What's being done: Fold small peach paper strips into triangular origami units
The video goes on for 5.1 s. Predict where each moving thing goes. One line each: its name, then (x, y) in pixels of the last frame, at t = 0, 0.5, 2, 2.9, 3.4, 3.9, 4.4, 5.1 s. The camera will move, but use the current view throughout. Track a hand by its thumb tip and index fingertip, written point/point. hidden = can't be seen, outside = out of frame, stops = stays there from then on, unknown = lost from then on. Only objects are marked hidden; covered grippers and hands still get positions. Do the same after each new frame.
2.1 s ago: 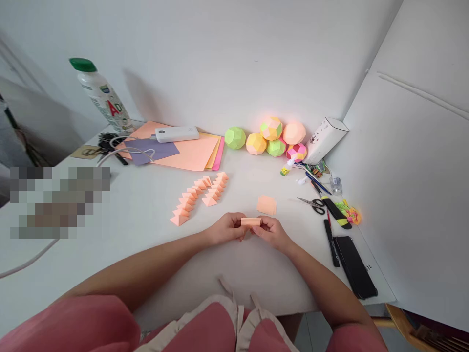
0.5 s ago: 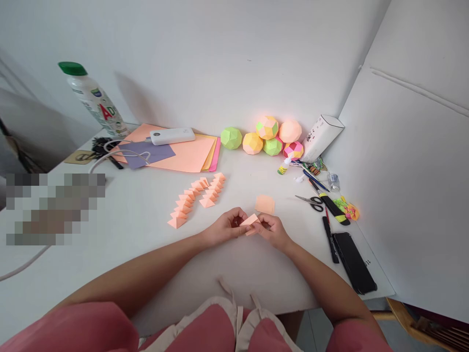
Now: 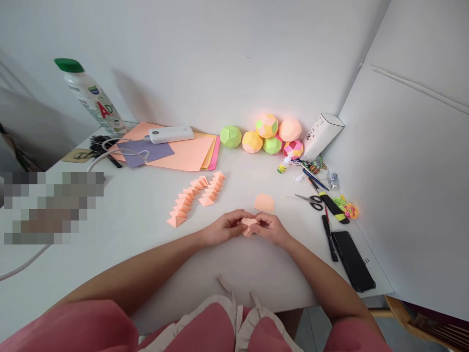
left hand: (262, 224)/(270, 218) (264, 223)/(271, 219) (262, 223)/(267, 217) (264, 220)/(264, 226) (264, 221)/(261, 227) (263, 222)/(263, 222) stops
right hand: (266, 224)/(267, 226) (268, 220)/(267, 222) (266, 223)/(264, 224) (268, 220)/(267, 221) (268, 221)/(267, 222) (268, 220)/(266, 214) (268, 219)/(263, 218) (268, 220)/(263, 221)

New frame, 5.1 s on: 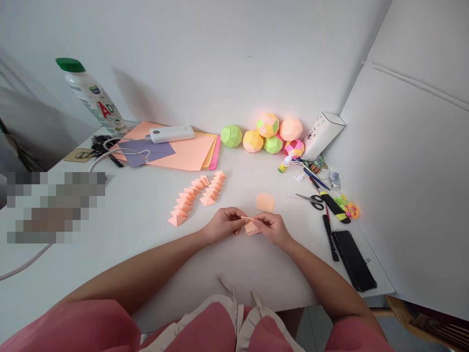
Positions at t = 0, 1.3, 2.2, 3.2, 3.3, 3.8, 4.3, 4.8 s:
left hand: (264, 217)/(261, 221) (263, 221)/(260, 223) (263, 223)/(261, 225) (260, 215)/(256, 218) (261, 215)/(257, 217) (257, 205)/(253, 211) (260, 211)/(257, 208) (261, 217)/(258, 207)
right hand: (269, 219)/(264, 220) (267, 223)/(262, 221) (266, 223)/(264, 226) (276, 214)/(277, 216) (272, 217)/(272, 215) (273, 216)/(272, 221) (271, 216)/(266, 214) (270, 216)/(266, 217)

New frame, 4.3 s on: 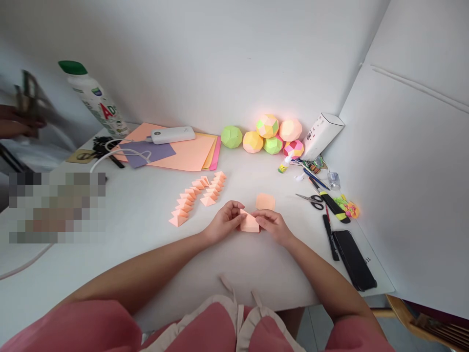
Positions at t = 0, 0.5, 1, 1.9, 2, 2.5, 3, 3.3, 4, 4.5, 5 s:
left hand: (261, 212)/(258, 208) (261, 217)/(259, 207) (261, 218)/(261, 216) (262, 223)/(269, 208) (263, 223)/(269, 209) (262, 222)/(269, 207) (262, 221)/(269, 209) (263, 221)/(269, 209) (268, 219)/(273, 220) (267, 219)/(270, 225) (265, 221)/(269, 225)
right hand: (271, 216)/(266, 214) (271, 216)/(266, 217) (269, 221)/(265, 217) (267, 223)/(273, 225) (268, 222)/(273, 225) (269, 220)/(274, 225) (269, 220)/(270, 225) (270, 218)/(270, 225) (273, 216)/(271, 219) (272, 217)/(275, 212) (273, 217)/(272, 216)

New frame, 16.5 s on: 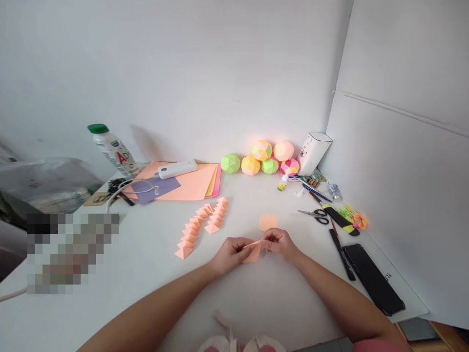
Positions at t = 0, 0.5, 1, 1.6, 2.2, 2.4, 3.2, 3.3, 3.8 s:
small folded peach paper: (254, 251) (253, 251) (252, 250) (251, 249) (251, 252) (250, 253) (249, 256) stops
left hand: (270, 244)/(273, 252) (269, 244)/(272, 252) (269, 244)/(272, 253) (269, 246)/(265, 250) stops
right hand: (276, 241)/(278, 243) (275, 241)/(278, 242) (275, 241)/(278, 243) (272, 246)/(274, 248) (272, 247)/(272, 251) (272, 246)/(272, 250) (271, 248)/(272, 251) (271, 248)/(272, 250) (276, 247)/(277, 249)

